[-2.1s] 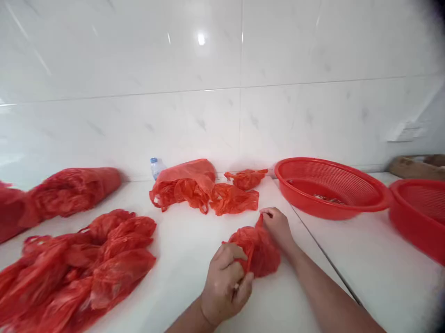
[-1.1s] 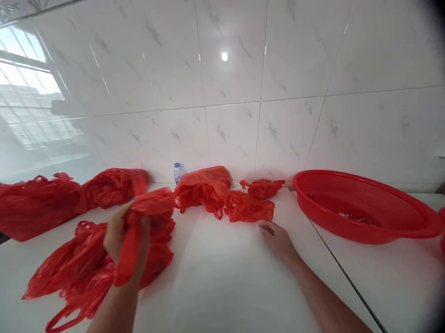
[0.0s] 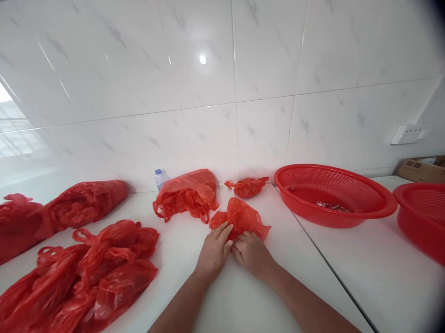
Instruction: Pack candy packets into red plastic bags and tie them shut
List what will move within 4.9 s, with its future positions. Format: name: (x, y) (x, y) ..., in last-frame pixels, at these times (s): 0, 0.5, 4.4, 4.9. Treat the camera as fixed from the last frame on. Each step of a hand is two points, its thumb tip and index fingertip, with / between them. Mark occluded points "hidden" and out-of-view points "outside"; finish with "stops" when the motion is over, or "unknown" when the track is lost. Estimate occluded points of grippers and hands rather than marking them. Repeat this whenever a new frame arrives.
red plastic bag: (241, 220) (237, 230) hidden (223, 242)
left hand: (229, 241)/(232, 226) (207, 236)/(207, 236) unknown
right hand: (235, 244)/(236, 254) (251, 238)/(249, 224) (246, 227)/(241, 213) (303, 210)/(305, 201)

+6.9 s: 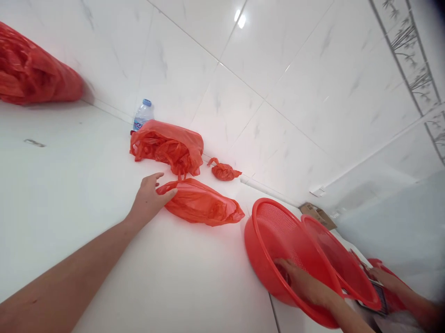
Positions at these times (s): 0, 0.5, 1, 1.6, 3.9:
red plastic bag: (202, 203) (203, 204) (204, 206) (204, 212) (206, 216)
red and gold candy packet: hidden hidden hidden (280, 223) (198, 220)
left hand: (174, 188)/(163, 174) (174, 192)/(165, 178) (171, 191)/(170, 190) (177, 190)/(174, 195) (178, 193)/(173, 198)

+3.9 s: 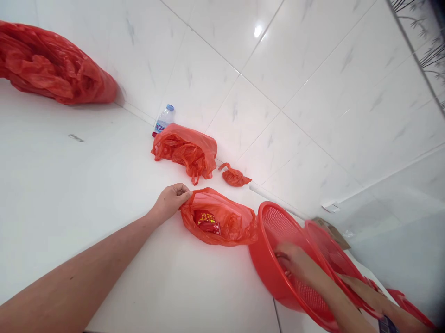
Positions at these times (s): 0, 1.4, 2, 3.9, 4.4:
red and white candy packet: (285, 265) (216, 210) (216, 210) hidden hidden
left hand: (193, 193)/(188, 198) (194, 194)/(188, 197) (194, 191)/(187, 195) (212, 194)/(204, 173) (203, 189)/(204, 192)
right hand: (281, 252)/(277, 254) (255, 282)/(255, 257) (241, 227)/(241, 223) (241, 219)/(238, 202) (235, 208)/(232, 206)

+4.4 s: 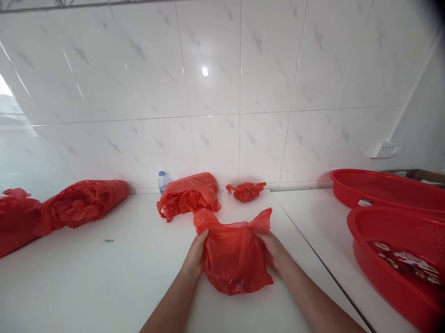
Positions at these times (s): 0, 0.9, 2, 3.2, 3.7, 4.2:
red plastic bag: (234, 256) (236, 261) (235, 275) (238, 272) (236, 271) (236, 268)
left hand: (211, 229)/(215, 230) (217, 231)/(217, 235) (222, 232)/(217, 238) (225, 232)/(229, 237) (219, 231)/(219, 226) (217, 230)/(221, 228)
right hand: (251, 230)/(249, 229) (246, 224)/(246, 222) (224, 249)/(228, 257) (239, 226)/(229, 231) (234, 236)/(239, 243) (237, 246)/(231, 227)

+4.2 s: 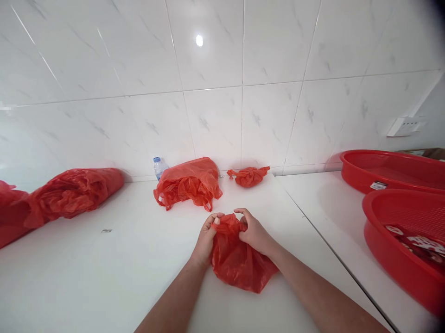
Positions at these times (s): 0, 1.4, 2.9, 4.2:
red plastic bag: (240, 257) (244, 234) (58, 268) (54, 271)
left hand: (219, 219)/(223, 217) (206, 217)/(212, 225) (112, 248)/(104, 235) (228, 231)/(235, 224)
right hand: (241, 234)/(234, 215) (272, 210)/(270, 204) (251, 218)/(247, 219) unknown

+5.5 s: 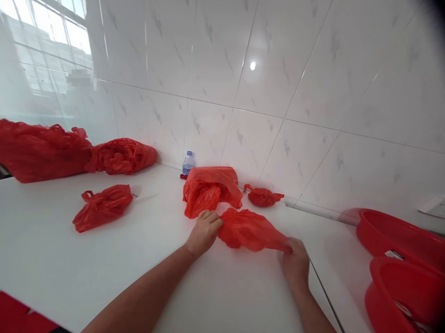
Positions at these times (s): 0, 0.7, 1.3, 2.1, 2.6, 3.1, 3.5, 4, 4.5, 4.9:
empty red plastic bag: (250, 231) (253, 246) (257, 252) (272, 249) (269, 255) (261, 245) (255, 262) (256, 261) (252, 259) (256, 260)
left hand: (218, 223)/(223, 228) (217, 234)/(226, 241) (229, 244)/(244, 240) (229, 247)/(231, 256) (239, 253)/(238, 262) (221, 230)/(232, 229) (235, 262)/(243, 247) (230, 263)/(239, 241) (227, 261)/(234, 238) (243, 253)/(248, 253)
right hand: (286, 250)/(280, 245) (255, 259)/(247, 259) (242, 263)/(241, 265) (290, 244)/(288, 243) (274, 242)/(269, 238) (271, 245)/(271, 238) (259, 275)/(259, 259) (268, 255)/(264, 246) (257, 274)/(255, 247) (257, 274)/(255, 243)

